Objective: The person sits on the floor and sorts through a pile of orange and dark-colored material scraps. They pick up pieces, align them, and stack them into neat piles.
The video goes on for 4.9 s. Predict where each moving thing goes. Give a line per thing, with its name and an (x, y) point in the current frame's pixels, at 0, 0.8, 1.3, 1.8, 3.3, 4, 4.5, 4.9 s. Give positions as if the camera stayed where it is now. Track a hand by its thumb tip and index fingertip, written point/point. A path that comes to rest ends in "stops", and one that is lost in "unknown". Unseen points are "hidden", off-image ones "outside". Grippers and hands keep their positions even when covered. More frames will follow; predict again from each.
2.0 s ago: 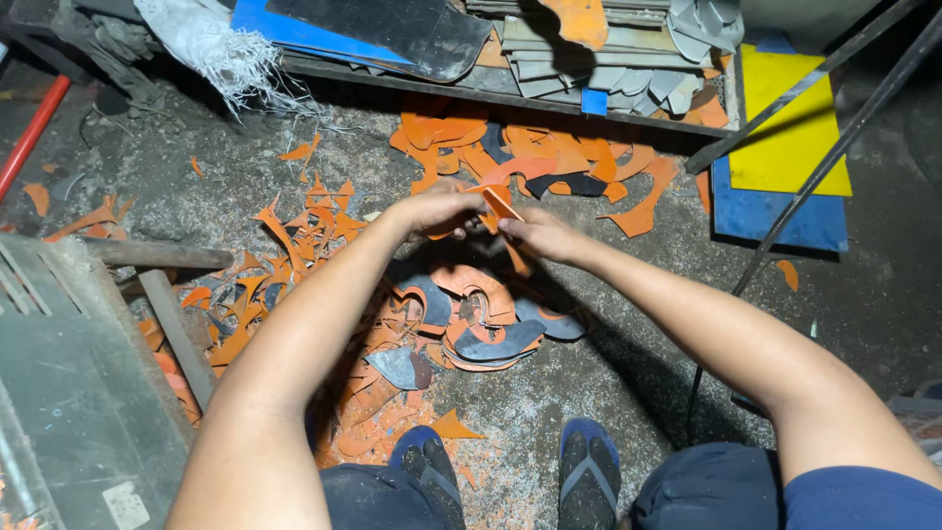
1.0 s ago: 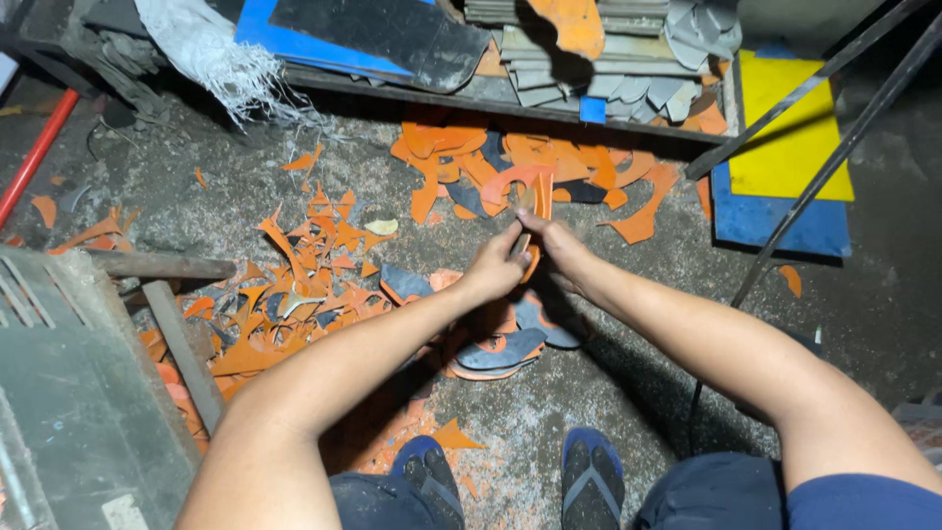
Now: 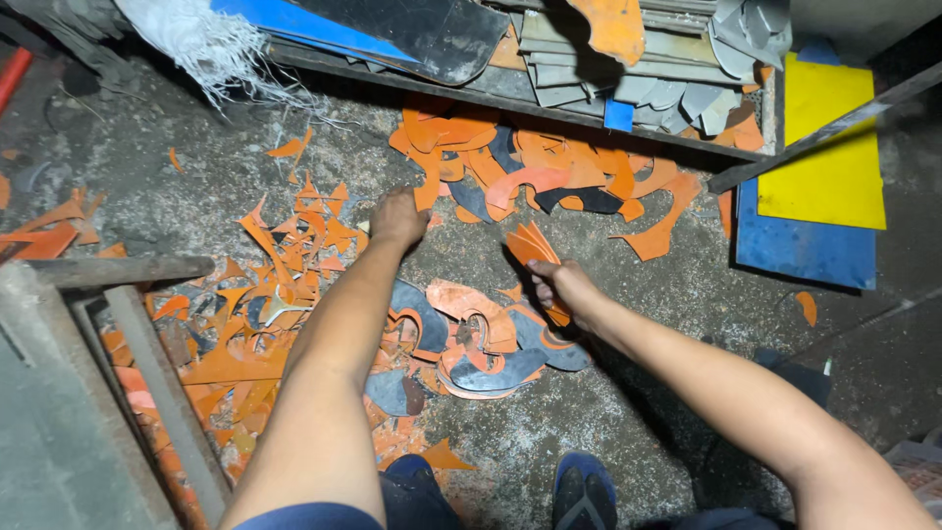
stack of orange cutouts: (539, 265) (528, 217) (527, 227) (536, 251) (542, 236) (480, 259) (482, 236) (447, 241)
curved orange cutout: (427, 183) (498, 266) hidden hidden hidden hidden hidden hidden
left hand: (428, 216)/(410, 194) (464, 261)/(473, 251) (475, 240)/(462, 197) (510, 204)/(476, 162) (531, 311)/(511, 276) (459, 208)/(456, 222) (497, 224)/(500, 236) (446, 204)/(445, 219)
right hand: (531, 261)/(537, 275) (527, 239)/(535, 239) (517, 255)/(526, 259) (528, 267)/(547, 267) (508, 258)/(502, 262) (477, 296)/(480, 279) (473, 287)/(464, 272) (525, 256)/(527, 225)

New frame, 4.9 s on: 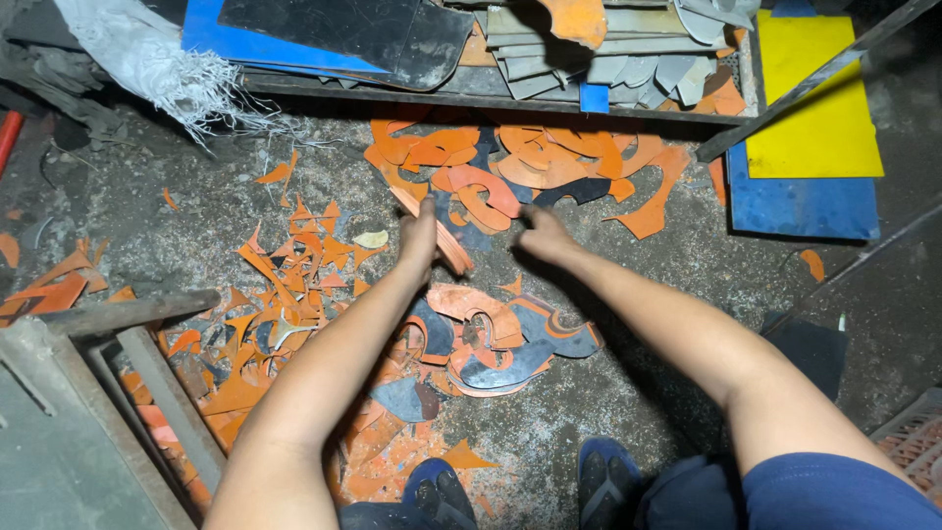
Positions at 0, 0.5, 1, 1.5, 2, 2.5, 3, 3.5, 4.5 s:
stack of orange cutouts: (437, 236) (443, 248) (448, 209) (417, 248) (425, 188) (487, 229) (495, 289) (457, 230) (488, 256)
curved black cutout: (571, 191) (555, 207) (468, 202) hidden hidden hidden hidden hidden hidden
curved salmon-pink cutout: (487, 184) (487, 184) (487, 184) (473, 188) (487, 259) hidden hidden hidden hidden
curved pale orange cutout: hidden (514, 187) (514, 187) (514, 187) (514, 187) (514, 187) (525, 199) (493, 288) hidden
left hand: (431, 199)/(434, 214) (458, 224)/(455, 225) (470, 214)/(455, 207) (437, 231)/(417, 231) (444, 205)/(423, 188) (513, 229)/(500, 230) (516, 292)/(499, 283) (473, 240)/(467, 226) (512, 284)/(493, 242)
right hand: (517, 241)/(516, 210) (533, 225)/(527, 221) (485, 265)/(483, 258) (484, 224)/(508, 191) (512, 239)/(504, 232) (554, 200)/(553, 180) (543, 233)/(532, 201) (501, 253)/(494, 240) (502, 265)/(477, 269)

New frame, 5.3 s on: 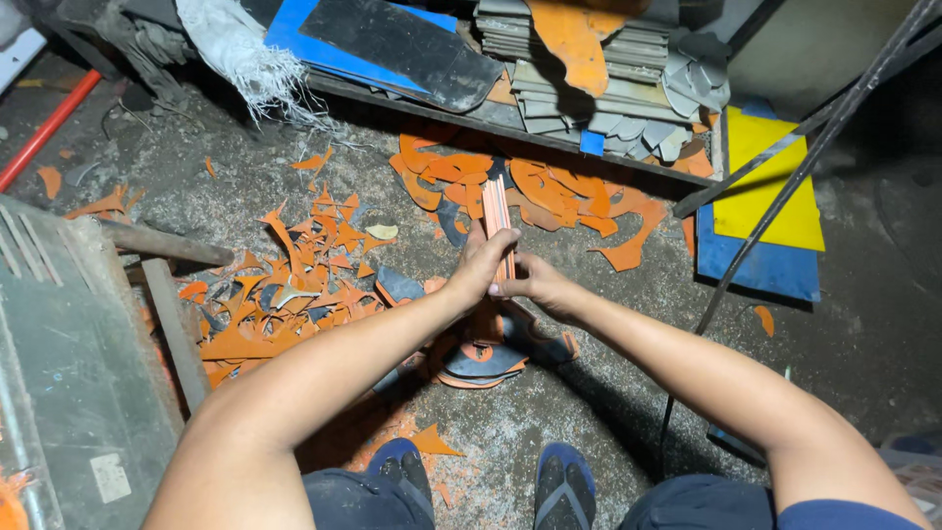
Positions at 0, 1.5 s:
stack of orange cutouts: (499, 228) (501, 259)
left hand: (511, 232)/(500, 225) (496, 194)/(503, 204)
right hand: (495, 291)/(492, 270) (492, 303)/(486, 289)

